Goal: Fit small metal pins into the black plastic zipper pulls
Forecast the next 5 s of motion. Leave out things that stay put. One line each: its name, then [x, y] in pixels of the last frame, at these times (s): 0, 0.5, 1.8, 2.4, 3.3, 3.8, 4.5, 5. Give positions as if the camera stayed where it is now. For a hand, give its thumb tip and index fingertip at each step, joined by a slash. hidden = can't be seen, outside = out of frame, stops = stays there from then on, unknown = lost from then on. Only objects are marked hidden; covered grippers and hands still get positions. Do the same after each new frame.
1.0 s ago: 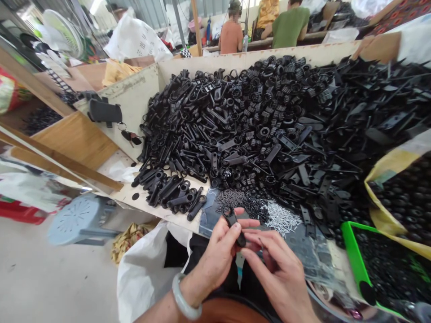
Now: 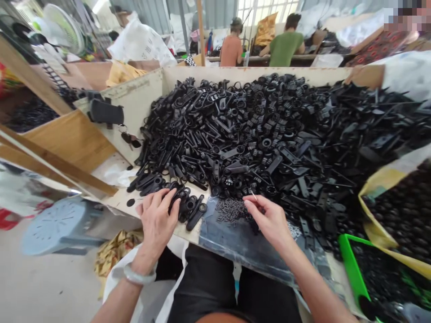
black plastic ring-ended zipper pull: hidden hidden [241, 240] [243, 267] [243, 270] [248, 259] [256, 268] [242, 259]
thin metal pin tool: [255, 197] [243, 182] [266, 226] [277, 257] hidden hidden [275, 250] [263, 247]
left hand: [176, 198]/[176, 189] [225, 182]/[230, 179] [246, 254]/[242, 249] [245, 243]/[257, 256] [249, 266]/[257, 268] [252, 256]/[259, 263] [260, 268]/[267, 263] [244, 263]/[244, 236]
right hand: [246, 200]/[242, 200] [242, 185]/[240, 186] [256, 229]/[250, 227] [259, 256]/[254, 250] [258, 263]/[251, 247] [261, 266]/[252, 250] [264, 266]/[255, 244] [250, 253]/[243, 240]

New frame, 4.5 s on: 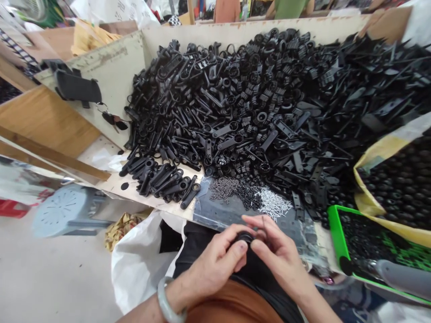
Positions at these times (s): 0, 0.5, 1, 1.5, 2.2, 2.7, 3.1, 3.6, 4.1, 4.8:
black plastic ring-ended zipper pull: [243, 239] [231, 232] [229, 233] [226, 234] [220, 204] [214, 214] [222, 222] [223, 224] [226, 225] [234, 232]
thin metal pin tool: [263, 223] [252, 221] [247, 220] [244, 221] [262, 211] [247, 203] [255, 201] [254, 205] [260, 219] [255, 227]
left hand: [247, 239]/[255, 234] [234, 235]/[234, 212] [243, 243]/[240, 223] [237, 244]/[238, 230] [217, 207]/[218, 212] [231, 211]/[226, 217] [240, 216]/[234, 223] [242, 218]/[234, 226] [243, 221]/[238, 226] [250, 228]/[240, 234]
right hand: [251, 236]/[244, 218] [239, 226]/[234, 216] [237, 226]/[230, 218] [235, 232]/[229, 220] [257, 211]/[252, 213] [249, 206]/[249, 214] [241, 212]/[241, 220] [241, 214]/[241, 221] [243, 222]/[240, 225] [251, 233]/[248, 228]

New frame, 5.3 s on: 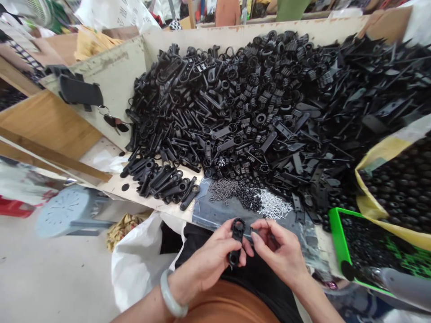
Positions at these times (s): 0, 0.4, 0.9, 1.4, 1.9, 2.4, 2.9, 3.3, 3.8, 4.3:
black plastic ring-ended zipper pull: [236, 238] [236, 234] [237, 231] [234, 229] [231, 227] [232, 225] [231, 224] stops
thin metal pin tool: [251, 235] [246, 235] [246, 235] [245, 235] [240, 232] stops
left hand: [246, 247]/[244, 225] [242, 247]/[243, 235] [241, 239]/[243, 236] [241, 229]/[241, 230] [239, 227]/[238, 226] [239, 225]/[239, 225] [238, 223]/[237, 225] [236, 221]/[236, 222] stops
right hand: [253, 233]/[251, 230] [245, 234]/[243, 232] [245, 235]/[244, 243] [253, 238]/[240, 224] [257, 246]/[241, 231] [253, 241]/[239, 229] [252, 238]/[238, 230] [252, 238]/[238, 228] [248, 236]/[235, 226] [250, 235]/[237, 225]

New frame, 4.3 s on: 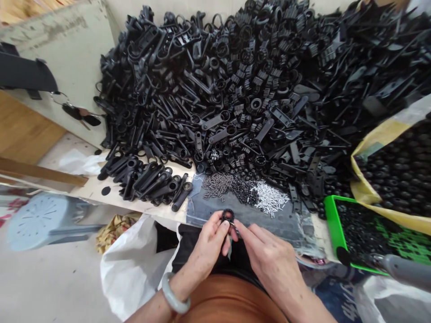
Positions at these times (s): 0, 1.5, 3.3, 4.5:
thin metal pin tool: [236, 229] [235, 232] hidden [283, 160]
left hand: [231, 218]/[234, 218] [231, 220]/[233, 217] [233, 227]/[232, 222] [230, 215]/[225, 207]

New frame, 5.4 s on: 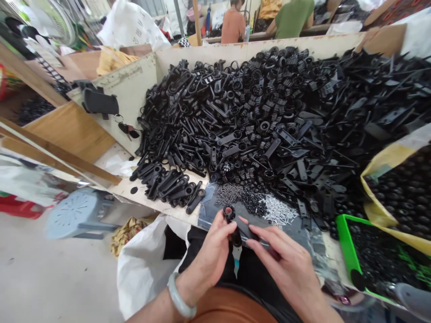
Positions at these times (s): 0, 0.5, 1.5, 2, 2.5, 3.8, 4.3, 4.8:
black plastic ring-ended zipper pull: [213, 157] [213, 157] [213, 157] [213, 157] [213, 157] [213, 157] [224, 184] [242, 228]
small ribbed black plastic insert: hidden hidden hidden hidden hidden hidden [262, 202] [267, 226]
left hand: [239, 221]/[238, 213] [238, 219]/[237, 215] [240, 228]/[226, 200] [238, 232]/[229, 202] [228, 224]/[224, 201] [200, 174]/[212, 166] [217, 164]/[225, 159] [247, 208]/[256, 215]
right hand: [252, 238]/[246, 227] [247, 243]/[242, 232] [243, 233]/[240, 225] [241, 222]/[236, 223] [236, 222]/[232, 214] [240, 172]/[237, 170] [269, 199]/[259, 195] [274, 224]/[265, 218]

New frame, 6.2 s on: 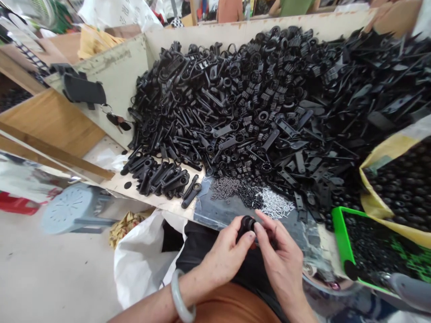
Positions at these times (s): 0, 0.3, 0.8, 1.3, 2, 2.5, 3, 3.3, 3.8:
black plastic ring-ended zipper pull: [245, 227] [244, 234] [243, 236] [237, 237] [227, 233] [223, 241] [227, 215] [229, 204] [216, 208]
thin metal pin tool: hidden hidden hidden [260, 234] hidden hidden [247, 213] hidden hidden
left hand: [255, 237]/[257, 230] [252, 242]/[256, 240] [249, 238]/[253, 239] [240, 241]/[249, 229] [236, 240]/[238, 233] [236, 240]/[233, 242] unknown
right hand: [258, 230]/[252, 217] [257, 239]/[248, 226] [255, 239]/[247, 230] [245, 236]/[240, 222] [235, 224]/[226, 217] [233, 232]/[223, 222] [239, 209]/[235, 210] [247, 198]/[243, 201] [247, 200]/[241, 200]

